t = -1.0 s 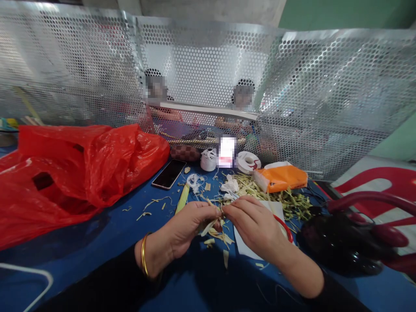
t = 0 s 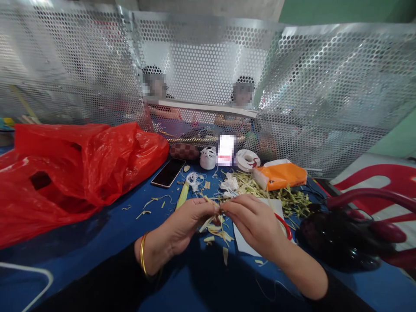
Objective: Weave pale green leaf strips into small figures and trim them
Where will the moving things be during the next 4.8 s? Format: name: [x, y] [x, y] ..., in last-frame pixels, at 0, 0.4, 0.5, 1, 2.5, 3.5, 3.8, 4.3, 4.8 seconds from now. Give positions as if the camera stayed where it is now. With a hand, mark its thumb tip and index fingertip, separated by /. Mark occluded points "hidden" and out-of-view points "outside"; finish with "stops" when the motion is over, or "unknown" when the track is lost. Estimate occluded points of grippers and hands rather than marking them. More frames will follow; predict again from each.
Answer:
woven pale green leaf figure: [213, 213] [222, 207] [223, 207] [221, 209] [235, 235] [249, 289] [245, 283] stops
short white thread: [261, 289] [261, 289] [261, 289] [261, 289] [276, 306] outside outside outside outside
left hand: [220, 210]/[220, 215] [228, 213]/[225, 213] [229, 214]/[226, 213] [227, 213]/[225, 217] [248, 234]/[240, 233] [256, 291]/[252, 285] [255, 286]/[253, 282] [255, 292]/[253, 287] [258, 292]/[254, 286]
right hand: [231, 212]/[220, 208] [231, 206]/[228, 212] [230, 206]/[231, 214] [225, 209]/[229, 217] [282, 289]/[275, 281] [264, 291]/[264, 299] [254, 272]/[254, 283] [246, 272]/[250, 286] [253, 271]/[257, 281]

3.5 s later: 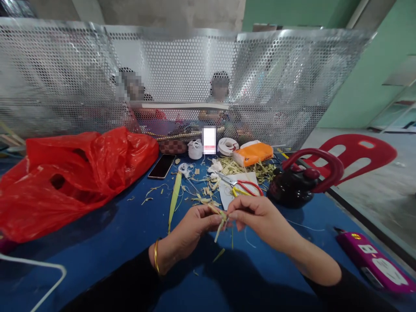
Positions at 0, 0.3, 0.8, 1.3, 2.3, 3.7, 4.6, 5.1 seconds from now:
woven pale green leaf figure: [223, 218] [223, 218] [223, 218] [222, 217] [224, 220] [224, 225] [213, 211] [220, 224]
short white thread: [246, 236] [239, 230] [237, 230] [239, 229] hidden hidden [218, 218] [218, 219]
left hand: [227, 217]/[227, 218] [227, 216]/[228, 217] [228, 220]/[228, 220] [229, 218]/[229, 219] [228, 220]/[228, 220] [225, 228]/[230, 233] [218, 213]/[218, 214] [223, 226]/[228, 230]
right hand: [230, 214]/[231, 219] [228, 211]/[228, 217] [224, 214]/[227, 220] [228, 211]/[231, 216] [223, 211]/[227, 220] [224, 215]/[228, 224] [219, 217]/[222, 225] [229, 215]/[227, 220]

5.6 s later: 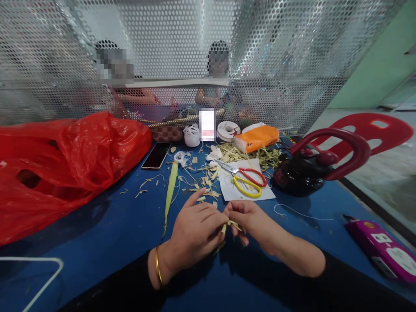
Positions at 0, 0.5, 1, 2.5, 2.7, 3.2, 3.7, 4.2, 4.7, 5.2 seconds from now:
woven pale green leaf figure: [228, 224] [208, 203] [221, 220] [225, 223] [228, 226] [209, 206] [225, 223] [215, 207] stops
left hand: [221, 225]/[231, 226] [213, 204]/[213, 206] [221, 221]/[225, 224] [223, 222]/[228, 225] [223, 224]/[231, 226] [214, 206]/[214, 209] [227, 225]/[228, 228] [215, 209]/[218, 210] [218, 211]/[221, 215] [218, 212]/[221, 214]
right hand: [221, 211]/[225, 220] [224, 214]/[221, 220] [227, 208]/[227, 215] [222, 209]/[226, 219] [219, 213]/[224, 223] [214, 217]/[220, 226] [225, 207]/[227, 214] [215, 217]/[221, 225] [228, 214]/[221, 219] [224, 216]/[226, 228]

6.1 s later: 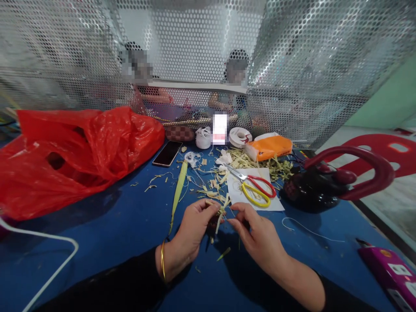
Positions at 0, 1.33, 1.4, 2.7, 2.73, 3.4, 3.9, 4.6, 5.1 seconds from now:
woven pale green leaf figure: [220, 213] [230, 234] [230, 233] [224, 227] stops
left hand: [224, 203]/[221, 209] [235, 222]/[232, 219] [235, 220]/[234, 217] [220, 213]/[223, 217] [220, 213]/[222, 217] [226, 211]/[224, 215] [229, 211]/[226, 215] [229, 216]/[228, 215] [230, 214]/[229, 216]
right hand: [233, 219]/[231, 210] [235, 207]/[238, 214] [236, 206]/[238, 214] [233, 216]/[224, 218] [234, 217]/[223, 218] [233, 219]/[225, 223] [234, 216]/[228, 216] [228, 208]/[235, 217] [238, 200]/[232, 196]

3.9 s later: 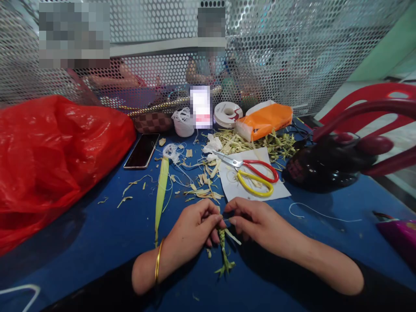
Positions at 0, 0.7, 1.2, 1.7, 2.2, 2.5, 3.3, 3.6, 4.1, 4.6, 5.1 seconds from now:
right hand: [232, 220]/[225, 220] [223, 216]/[233, 224] [234, 204]/[225, 197] [229, 217]/[223, 222] [229, 216]/[226, 220] [226, 219]/[224, 221] [231, 213]/[232, 221] [229, 212]/[232, 220] [230, 217]/[232, 224] [229, 214]/[233, 223] [230, 214]/[233, 223]

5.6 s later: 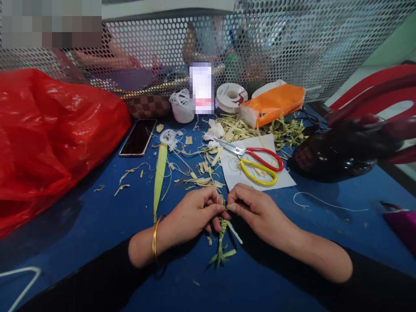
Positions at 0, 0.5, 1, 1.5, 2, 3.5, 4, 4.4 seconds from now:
woven pale green leaf figure: [223, 229] [223, 228] [223, 229] [223, 229] [223, 228] [216, 220] [219, 215] [220, 215]
left hand: [228, 207]/[222, 209] [227, 207]/[222, 209] [227, 208]/[223, 211] [227, 209]/[223, 211] [227, 210]/[223, 211] [216, 205]/[219, 207] stops
right hand: [229, 202]/[234, 212] [229, 205]/[230, 211] [232, 201]/[234, 211] [229, 204]/[231, 212] [230, 202]/[231, 212] [229, 205]/[220, 198] [227, 202]/[216, 200] [228, 202]/[224, 209]

